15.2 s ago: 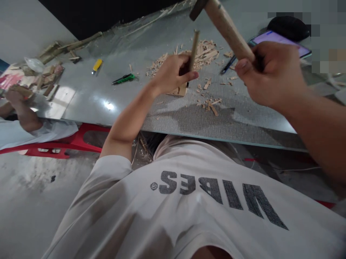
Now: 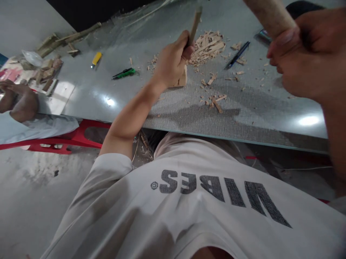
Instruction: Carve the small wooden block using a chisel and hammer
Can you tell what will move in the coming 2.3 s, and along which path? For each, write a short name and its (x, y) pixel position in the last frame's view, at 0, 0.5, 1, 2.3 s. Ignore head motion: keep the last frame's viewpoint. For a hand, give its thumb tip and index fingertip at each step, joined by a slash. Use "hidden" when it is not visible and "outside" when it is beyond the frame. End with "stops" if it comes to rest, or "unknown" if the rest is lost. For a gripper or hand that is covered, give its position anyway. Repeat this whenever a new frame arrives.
wooden-handled hammer: (270, 14) (237, 24) (230, 34) (224, 40)
wooden-handled chisel: (192, 37) (163, 22) (168, 33) (184, 60)
small wooden block: (178, 78) (167, 69) (173, 70) (173, 88)
left hand: (197, 40)/(194, 51) (174, 8)/(188, 17) (186, 12)/(192, 46) (199, 51)/(188, 66)
right hand: (269, 32)/(265, 59) (246, 51)/(261, 69) (245, 60)/(237, 76) (233, 60)/(239, 76)

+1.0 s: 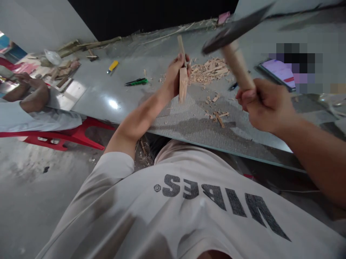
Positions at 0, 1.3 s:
wooden-handled chisel: (183, 53) (194, 76)
small wooden block: (183, 84) (180, 99)
left hand: (201, 40)/(202, 66) (208, 72)/(197, 83)
right hand: (250, 86)/(241, 97) (237, 83)/(242, 97)

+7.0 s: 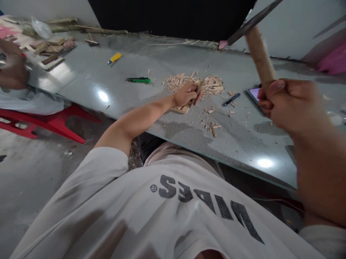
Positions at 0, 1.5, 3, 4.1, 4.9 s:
wooden-handled hammer: (259, 56) (236, 81) (244, 63) (235, 80) (234, 78)
wooden-handled chisel: (198, 93) (195, 88) (196, 89) (197, 96) (198, 83)
left hand: (197, 98)/(195, 100) (201, 91)/(194, 95) (200, 91)/(195, 97) (206, 97)/(193, 104) (202, 97)/(195, 90)
right hand: (264, 74)/(259, 98) (241, 94)/(242, 110) (248, 80)/(242, 97) (243, 93)/(237, 109) (237, 93)/(233, 107)

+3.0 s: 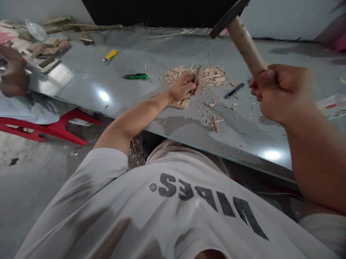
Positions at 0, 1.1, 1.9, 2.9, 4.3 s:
wooden-handled hammer: (247, 47) (237, 68) (236, 66) (225, 74) (225, 78)
wooden-handled chisel: (195, 81) (197, 88) (197, 74) hidden (191, 81)
left hand: (199, 83)/(194, 90) (205, 90)/(192, 98) (201, 90)/(194, 83) unknown
right hand: (251, 67)/(246, 87) (245, 82)/(240, 100) (240, 83)/(235, 98) (231, 87)/(227, 101) (230, 91)/(228, 104)

